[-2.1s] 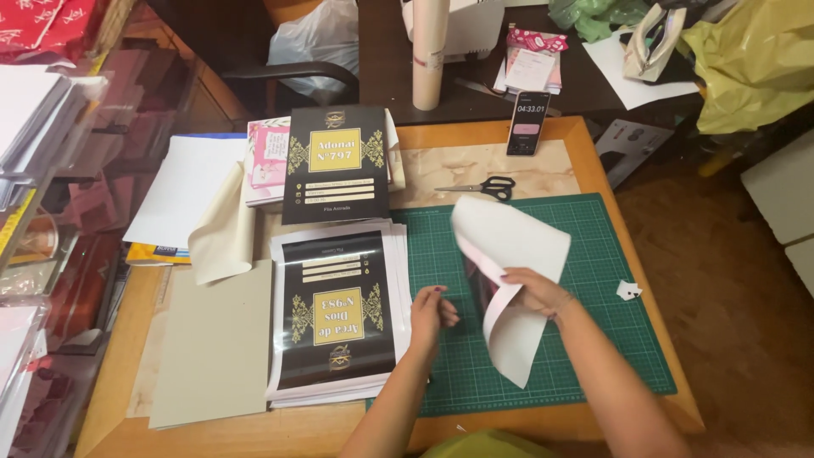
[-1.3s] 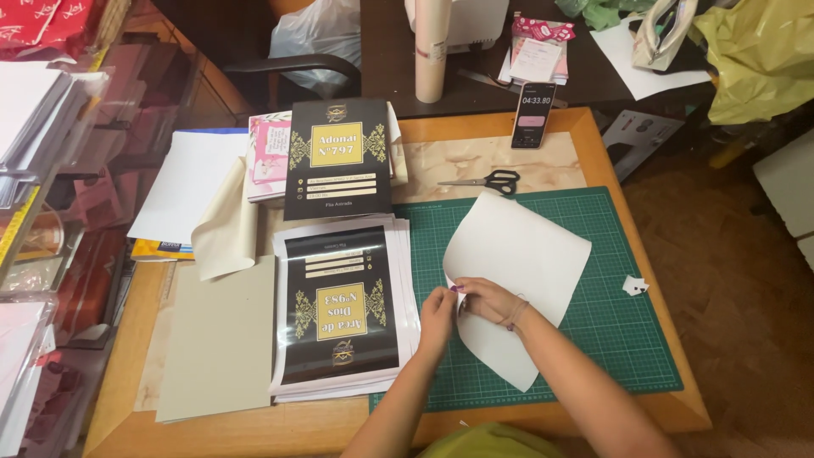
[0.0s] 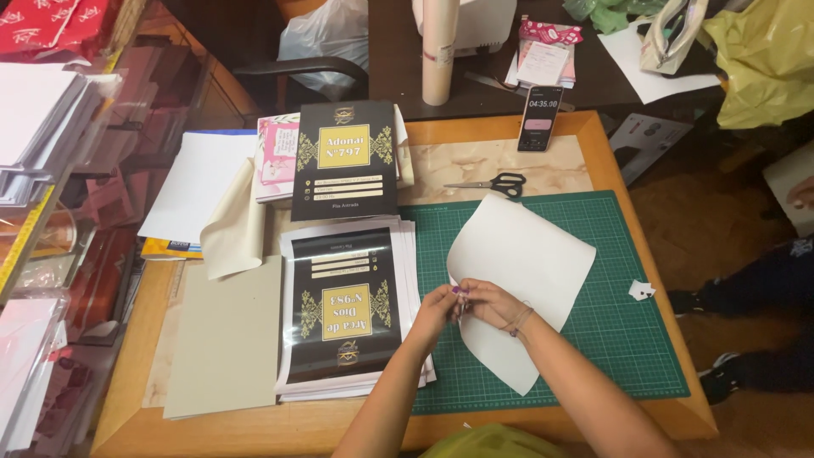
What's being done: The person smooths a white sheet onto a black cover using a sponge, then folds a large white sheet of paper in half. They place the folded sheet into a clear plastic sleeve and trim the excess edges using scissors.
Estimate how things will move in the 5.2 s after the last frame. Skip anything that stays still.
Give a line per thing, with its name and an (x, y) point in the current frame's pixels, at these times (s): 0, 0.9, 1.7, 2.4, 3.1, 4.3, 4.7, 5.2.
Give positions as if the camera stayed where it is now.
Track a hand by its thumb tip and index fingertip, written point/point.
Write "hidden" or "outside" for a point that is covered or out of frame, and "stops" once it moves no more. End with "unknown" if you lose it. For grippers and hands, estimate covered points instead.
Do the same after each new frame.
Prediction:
adhesive cover sheet, black print with glossy white back: (519, 277) (515, 283) (514, 283) (513, 285) (513, 286) (453, 305) (457, 305) (461, 303)
left hand: (457, 290)/(462, 300) (454, 293)/(458, 306) (456, 297)/(458, 312) (453, 297)/(456, 311) (452, 299)/(454, 312) (397, 317)/(395, 323) (391, 322)/(392, 328) (401, 313)/(401, 317)
right hand: (460, 295)/(459, 294) (456, 300)/(457, 300) (454, 295)/(446, 300) (454, 297)/(446, 301) (452, 303)/(445, 305) (504, 294)/(504, 296) (542, 288)/(543, 292) (535, 285)/(538, 289)

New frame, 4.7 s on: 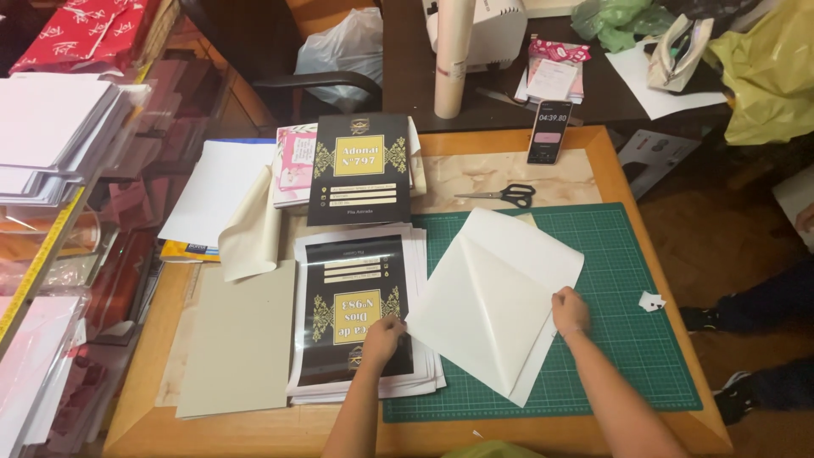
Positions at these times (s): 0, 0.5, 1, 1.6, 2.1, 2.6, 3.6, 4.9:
adhesive cover sheet, black print with glossy white back: (468, 312) (472, 309) (461, 304) (458, 304) (450, 306) (453, 309) (471, 316) (490, 314)
white backing paper: (524, 290) (523, 288) (525, 277) (525, 283) (523, 285) (523, 284) (532, 284) (556, 286)
left hand: (402, 327)/(404, 333) (413, 317)/(413, 322) (484, 355)/(507, 342) (489, 340)/(487, 334) (475, 340)/(474, 330) (479, 362)/(477, 337) (490, 387)/(477, 344) (468, 363)/(476, 322)
right hand: (552, 296)/(553, 300) (545, 294)/(548, 298) (521, 295)/(526, 300) (486, 355)/(499, 353) (486, 346)/(489, 337) (484, 357)/(492, 352) (522, 316)/(522, 318) (517, 315)/(521, 283)

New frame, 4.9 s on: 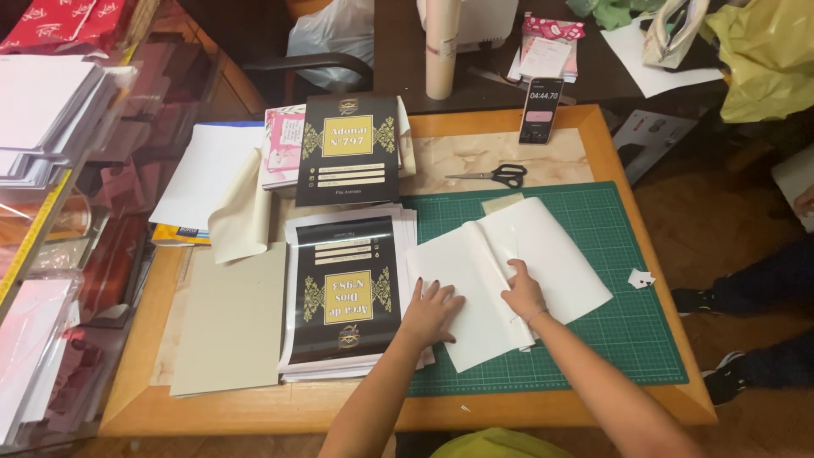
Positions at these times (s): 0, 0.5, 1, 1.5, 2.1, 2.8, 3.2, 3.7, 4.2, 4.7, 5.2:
adhesive cover sheet, black print with glossy white back: (477, 293) (489, 293) (494, 289) (493, 287) (488, 289) (482, 289) (491, 287) (496, 287) stops
white backing paper: (544, 265) (551, 264) (557, 263) (551, 260) (549, 265) (548, 265) (554, 265) (556, 268) (569, 264) (556, 265) (560, 263)
right hand: (505, 294)/(509, 262) (497, 283)/(514, 254) (532, 272)/(551, 247) (517, 290)/(535, 252) (498, 280)/(515, 256) (509, 276)/(509, 273) (506, 278)/(513, 265) (556, 260)/(565, 256) (583, 254)/(586, 250) (540, 265)/(547, 264) (538, 266)/(546, 260)

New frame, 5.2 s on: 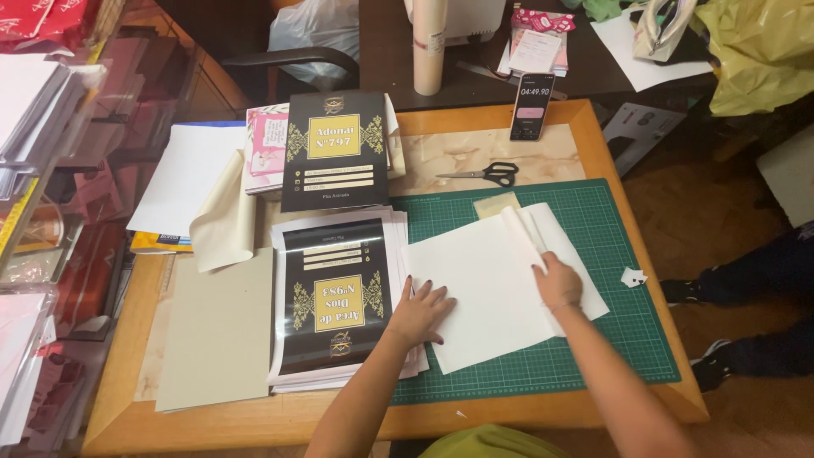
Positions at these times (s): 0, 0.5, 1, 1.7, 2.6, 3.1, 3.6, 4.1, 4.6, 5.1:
adhesive cover sheet, black print with glossy white back: (493, 288) (494, 289) (482, 282) (461, 279) (422, 271) (408, 303) (357, 272) (403, 233) (442, 200) (450, 181)
white backing paper: (553, 265) (567, 274) (560, 269) (560, 274) (554, 254) (525, 238) (492, 236) (494, 240) (488, 231) (412, 287)
left hand: (442, 343)/(454, 302) (443, 336)/(460, 296) (427, 333)/(446, 289) (389, 327)/(417, 282) (365, 330)/(386, 284) (375, 363)/(396, 305) (371, 341)/(385, 275) (407, 303)/(419, 230) (449, 262)/(456, 196) (457, 248)/(469, 177)
right hand: (531, 267)/(539, 262) (574, 266)/(582, 260) (572, 260)/(581, 254) (586, 262)/(591, 257) (596, 239)/(599, 234) (562, 223)/(570, 215) (522, 230)/(533, 225) (502, 264)/(511, 259) (489, 274)/(484, 280) (481, 275)/(462, 279)

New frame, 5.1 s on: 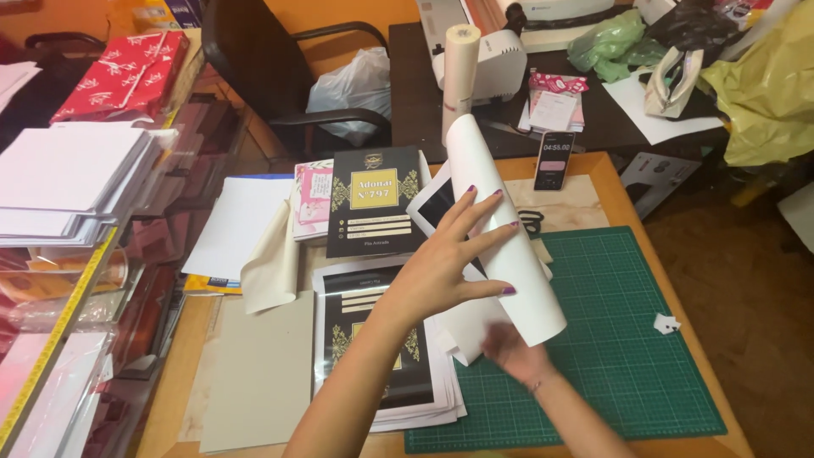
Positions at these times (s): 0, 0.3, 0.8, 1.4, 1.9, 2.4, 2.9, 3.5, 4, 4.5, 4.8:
adhesive cover sheet, black print with glossy white back: (501, 232) (480, 253) (411, 261) (333, 289) (320, 304) (380, 346) (130, 372) (55, 394) (57, 340) outside outside
left hand: (508, 291)/(518, 229) (467, 326)/(473, 264) (341, 355)/(334, 302) (272, 403)/(261, 357) (239, 402)/(233, 350) (266, 436)/(274, 388) (71, 409)/(84, 394) (6, 413)/(28, 413) outside outside/(71, 365) outside
right hand: (514, 317)/(496, 321) (537, 263)/(522, 261) (502, 232)/(497, 218) (392, 211)/(387, 194) (457, 213)/(391, 213) (484, 284)/(471, 280) (334, 314)/(353, 291) (76, 361)/(75, 324) (34, 292)/(25, 249) outside outside

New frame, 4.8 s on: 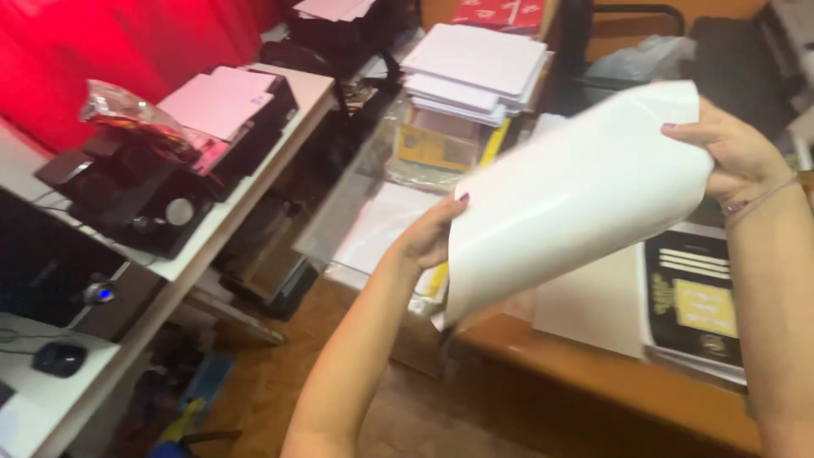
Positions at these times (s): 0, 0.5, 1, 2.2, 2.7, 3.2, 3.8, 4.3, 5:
adhesive cover sheet, black print with glossy white back: (572, 197) (416, 254) (410, 244) (432, 249) (431, 250) (429, 241) (432, 240) (423, 235) (375, 219)
left hand: (469, 205)/(490, 194) (281, 227)/(307, 200) (342, 187)/(343, 146) (358, 170)/(376, 145) (359, 174)/(377, 148) (369, 167)/(384, 139) (377, 164)/(386, 142) (406, 171)/(421, 149) (543, 282)/(537, 262)
right hand: (662, 135)/(648, 94) (468, 191)/(465, 167) (449, 179)/(469, 157) (461, 174)/(471, 176) (490, 161)/(517, 169) (465, 176)/(468, 167) (461, 170)/(461, 167) (449, 186)/(452, 169) (604, 299)/(615, 284)

